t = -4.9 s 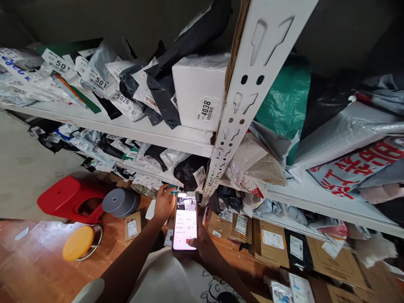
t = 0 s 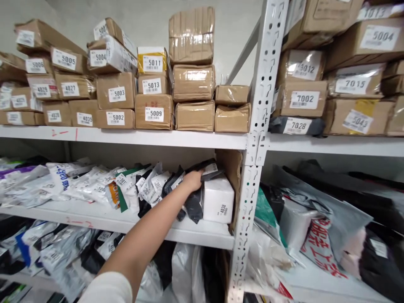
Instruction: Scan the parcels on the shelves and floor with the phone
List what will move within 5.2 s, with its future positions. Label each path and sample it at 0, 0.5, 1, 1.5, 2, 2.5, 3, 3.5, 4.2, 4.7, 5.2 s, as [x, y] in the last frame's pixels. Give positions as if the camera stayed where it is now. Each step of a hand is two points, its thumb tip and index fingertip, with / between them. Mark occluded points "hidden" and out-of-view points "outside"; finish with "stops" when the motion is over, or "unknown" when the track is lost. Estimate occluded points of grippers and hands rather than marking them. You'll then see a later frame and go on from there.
flat dark gray mailer with white label: [206, 171] [187, 229] outside outside outside [133, 295] [132, 293] outside [134, 300] [136, 296] [136, 295]

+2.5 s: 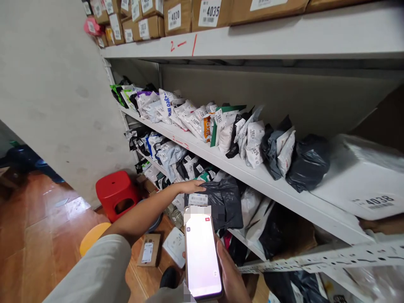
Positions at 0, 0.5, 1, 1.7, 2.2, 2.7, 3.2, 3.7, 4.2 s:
smartphone: [220, 259] [200, 253] [199, 250] [197, 245] [200, 243] [200, 243] [203, 238] [236, 245] [322, 251]
flat dark gray mailer with white label: [217, 203] [214, 201] [206, 217] [211, 206] [210, 204] [211, 204] [210, 201] [197, 218] [199, 213]
left hand: [207, 191]/[206, 192] [207, 190]/[203, 191] [200, 203]/[197, 205] [202, 194]/[200, 196] [202, 192]/[201, 193] [203, 192]/[201, 192] [201, 193]/[200, 194] [196, 196]/[195, 199] [198, 201]/[201, 200]

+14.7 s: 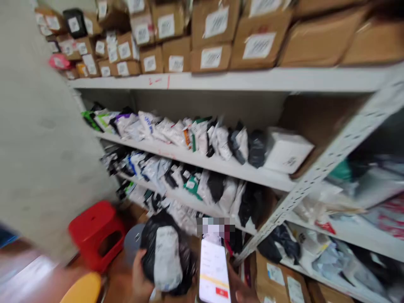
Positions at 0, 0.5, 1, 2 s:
crumpled black plastic parcel with white label: [167, 254] [199, 232] [226, 213] [235, 218]

